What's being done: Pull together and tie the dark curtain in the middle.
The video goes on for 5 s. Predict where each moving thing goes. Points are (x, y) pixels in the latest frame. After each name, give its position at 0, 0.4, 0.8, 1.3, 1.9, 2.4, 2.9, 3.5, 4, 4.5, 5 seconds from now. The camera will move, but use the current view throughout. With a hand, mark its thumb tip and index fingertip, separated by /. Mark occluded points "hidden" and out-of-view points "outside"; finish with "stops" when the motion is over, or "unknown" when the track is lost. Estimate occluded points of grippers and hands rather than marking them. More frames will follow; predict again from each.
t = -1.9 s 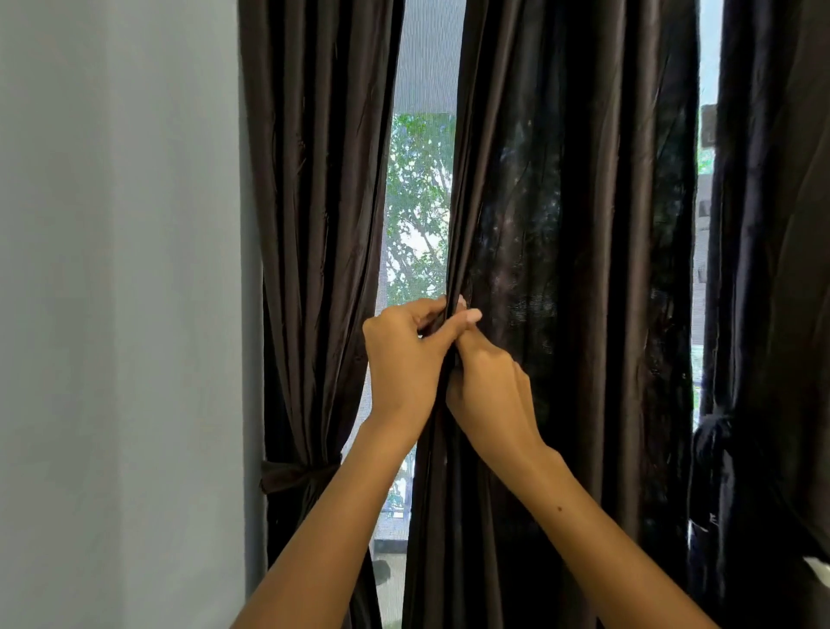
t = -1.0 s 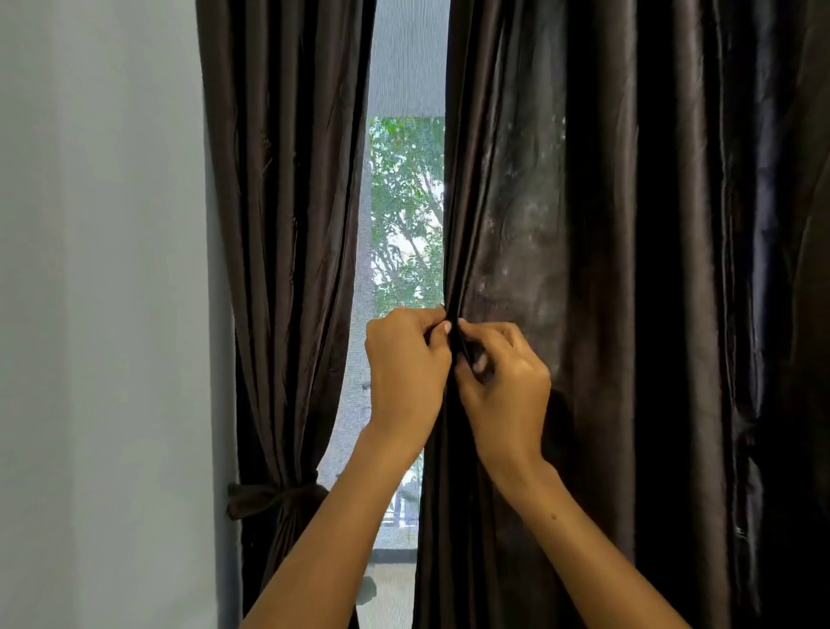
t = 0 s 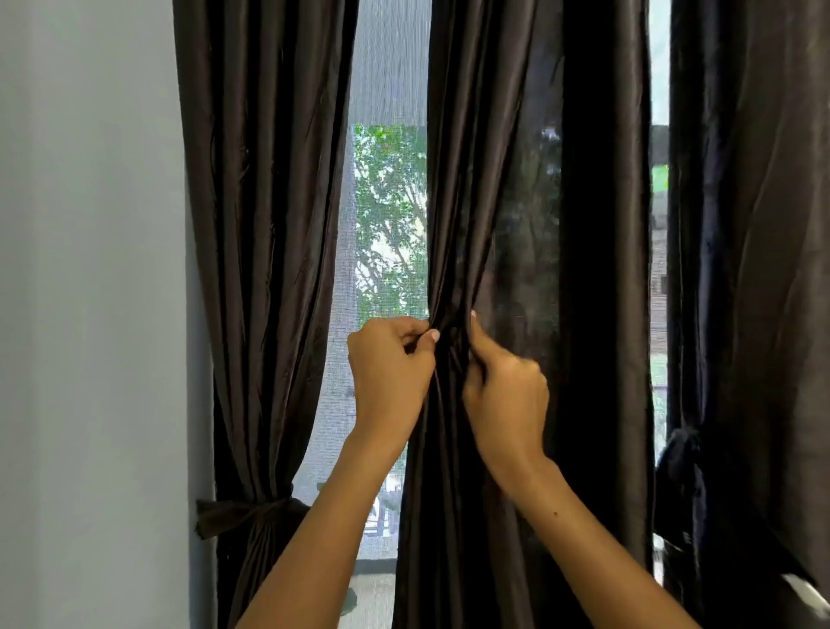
dark brown curtain: (525, 318) (516, 317) (533, 304) (536, 316) (534, 316) (532, 319) (522, 324) (543, 322) (520, 316) (525, 317) (499, 308)
left hand: (434, 325)/(433, 319) (455, 324)/(447, 330) (428, 327)/(425, 331) (442, 326)/(451, 329) (443, 332)/(439, 332) (443, 329)/(453, 337) (441, 333)/(439, 335) (479, 326)/(477, 342) (466, 330)/(466, 341) (462, 321)/(463, 370) (466, 330)/(462, 347)
right hand: (480, 358)/(470, 302) (447, 375)/(433, 317) (470, 327)/(520, 306) (456, 373)/(449, 323) (485, 342)/(561, 303) (464, 379)/(453, 332) (492, 346)/(553, 300) (470, 380)/(462, 317) (490, 332)/(536, 290) (468, 370)/(468, 322) (496, 333)/(546, 303)

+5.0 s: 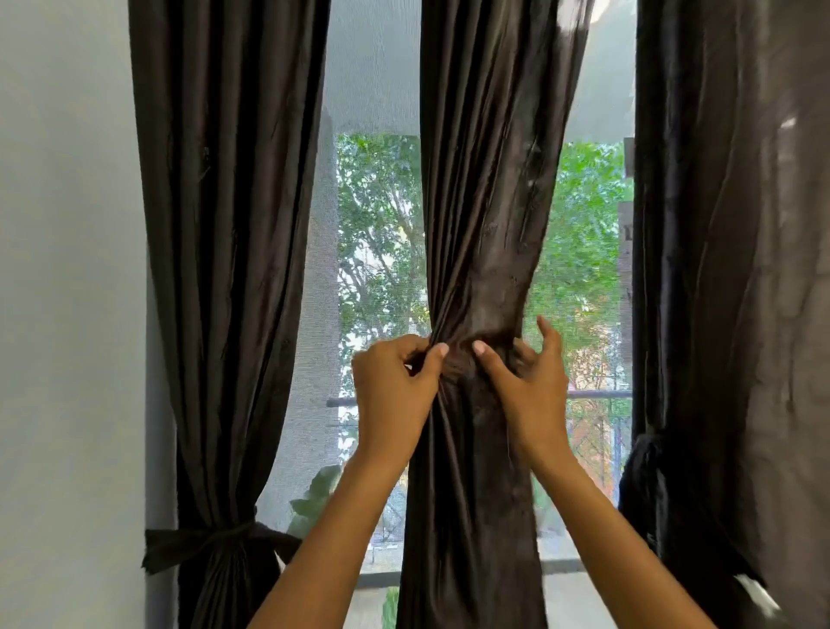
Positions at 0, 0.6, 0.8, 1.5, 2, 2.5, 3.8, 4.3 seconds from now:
dark brown curtain: (477, 318) (465, 316) (466, 316) (476, 302) (513, 284) (514, 290) (524, 279) (525, 276)
left hand: (443, 340)/(439, 358) (446, 344)/(459, 356) (457, 340)/(453, 362) (472, 345)/(454, 349) (484, 349)/(487, 335) (499, 345)/(482, 339) (461, 311)/(477, 313) (456, 307)/(468, 317)
right hand: (475, 343)/(526, 312) (456, 395)/(448, 345) (453, 405)/(440, 360) (460, 409)/(457, 352) (487, 390)/(475, 361) (520, 389)/(512, 371) (476, 360)/(467, 304) (498, 344)/(483, 335)

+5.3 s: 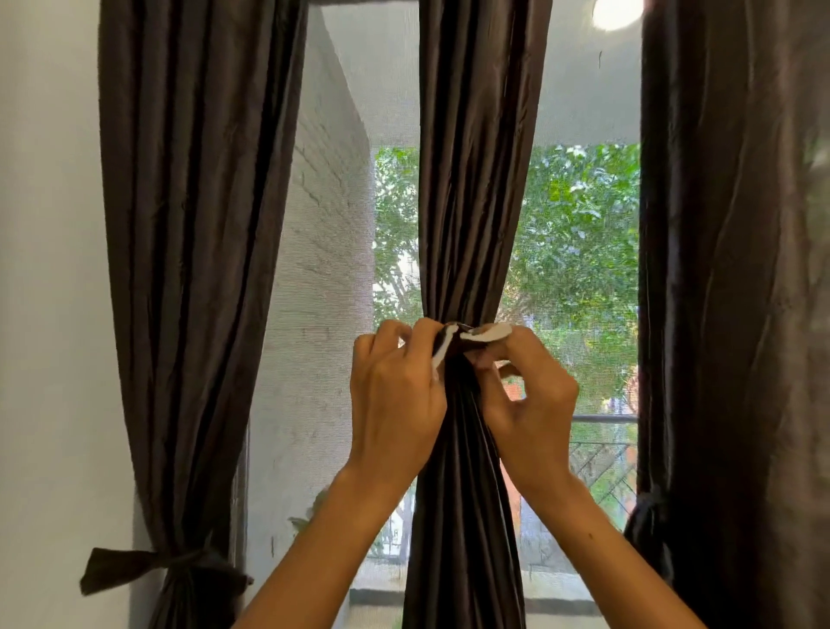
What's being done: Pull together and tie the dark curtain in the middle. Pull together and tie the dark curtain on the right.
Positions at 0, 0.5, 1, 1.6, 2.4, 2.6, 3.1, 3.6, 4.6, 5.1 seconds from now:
dark brown curtain: (462, 305) (458, 291) (471, 315) (476, 336) outside stops
dark brown curtain: (737, 311) (737, 311) (737, 311) (737, 311) (737, 311) (737, 311) (737, 311) (737, 311) outside outside
dark tieback strap with white ends: (462, 337) (457, 336) (466, 373) (467, 373) (469, 376) (483, 378) (468, 371) stops
left hand: (424, 349)/(434, 335) (422, 340)/(433, 339) (423, 365)/(444, 342) (427, 362)/(438, 345) (406, 370)/(419, 338) (427, 378)/(463, 334) (762, 274)/(769, 235) outside outside (799, 36)/outside
right hand: (484, 348)/(473, 346) (476, 348)/(465, 314) (452, 410)/(476, 401) (489, 374)/(495, 368) (502, 381)/(495, 379) (510, 373)/(507, 372) outside outside outside outside

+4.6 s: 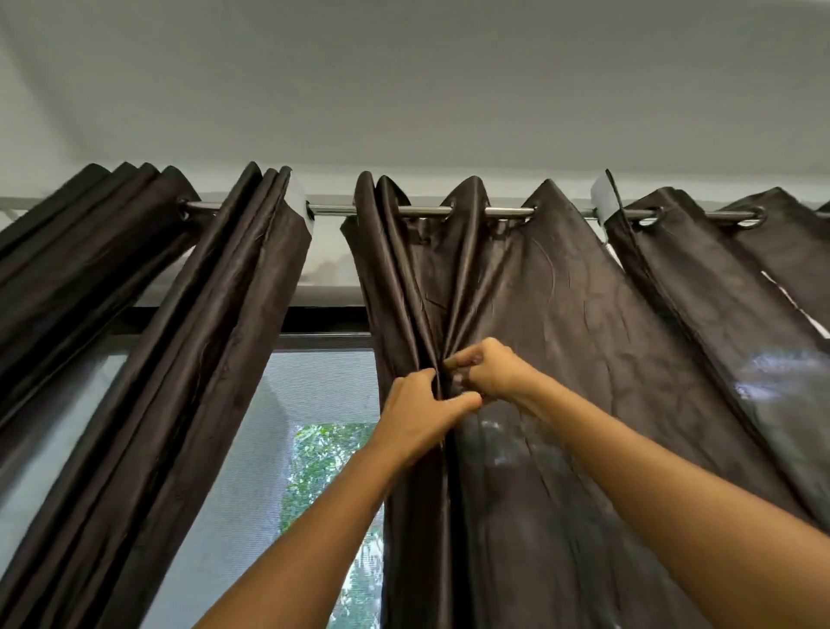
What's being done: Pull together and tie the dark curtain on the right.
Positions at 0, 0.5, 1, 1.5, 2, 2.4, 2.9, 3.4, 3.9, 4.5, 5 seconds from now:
dark brown curtain: (512, 409) (482, 390) (485, 388) (541, 403) (491, 405) (526, 468) outside outside outside outside outside
left hand: (494, 400)/(456, 383) (432, 426)/(426, 388) (512, 419)/(508, 380) (565, 420)/(547, 369) (518, 455)/(508, 370) (573, 582)/(554, 466) outside outside outside outside outside
right hand: (456, 377)/(445, 365) (503, 369)/(547, 331) (513, 362)/(496, 329) (577, 360)/(574, 357) (532, 418)/(514, 360) (595, 563)/(550, 468) outside outside unknown

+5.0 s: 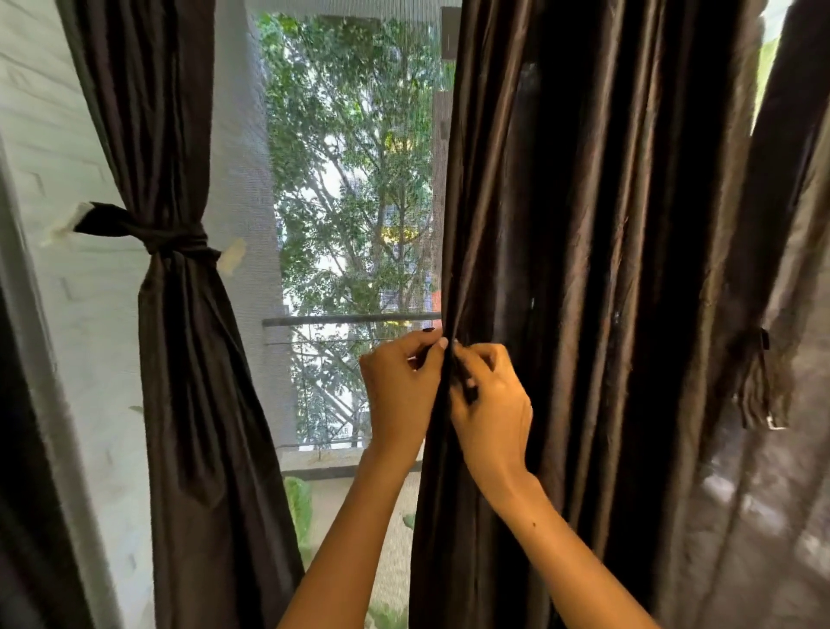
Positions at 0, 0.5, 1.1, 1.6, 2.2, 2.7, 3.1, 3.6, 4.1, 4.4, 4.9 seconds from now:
dark brown curtain: (577, 311) (554, 320) (555, 306) (553, 321) (555, 327) (553, 329) (550, 316) (556, 322) (564, 319) (577, 318) (576, 329)
left hand: (441, 337)/(443, 326) (414, 334)/(418, 333) (402, 333)/(402, 319) (428, 332)/(431, 335) (422, 338)/(430, 339) (434, 338)/(434, 328) (410, 334)/(412, 331) (430, 335)/(433, 330) (429, 333)/(431, 331) (454, 338)/(459, 334) (457, 338)/(461, 342)
right hand: (458, 382)/(451, 339) (473, 336)/(540, 313) (435, 355)/(438, 346) (430, 373)/(420, 349) (463, 374)/(462, 319) (432, 386)/(429, 327) (456, 331)/(519, 300) (450, 385)/(438, 332) (485, 341)/(547, 312) (481, 386)/(474, 327) (506, 343)/(537, 314)

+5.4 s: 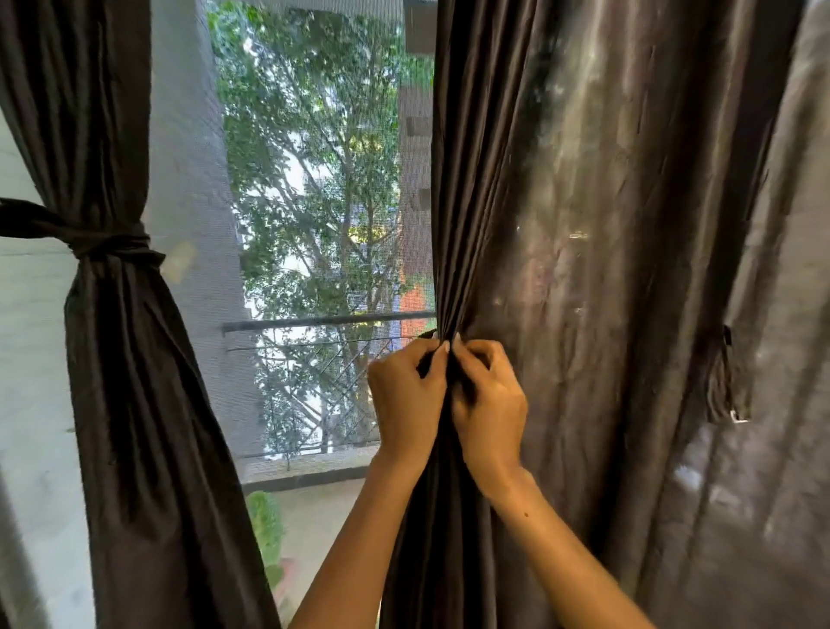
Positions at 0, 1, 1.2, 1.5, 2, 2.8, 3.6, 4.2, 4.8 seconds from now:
dark brown curtain: (564, 318) (541, 313) (538, 321) (538, 319) (538, 314) (510, 296) (538, 282) (544, 286) (542, 288)
left hand: (442, 340)/(447, 340) (463, 336)/(468, 343) (458, 334)/(459, 342) (450, 336)/(453, 340) (451, 334)/(461, 356) (485, 344)/(486, 341) (521, 342)/(521, 347) (553, 348)/(554, 341) (537, 343)/(537, 334)
right hand: (463, 376)/(454, 337) (471, 387)/(470, 338) (476, 378)/(467, 343) (467, 357)/(482, 329) (459, 372)/(453, 343) (521, 363)/(519, 337) (542, 348)/(569, 315) (533, 393)/(518, 353) (547, 368)/(541, 333)

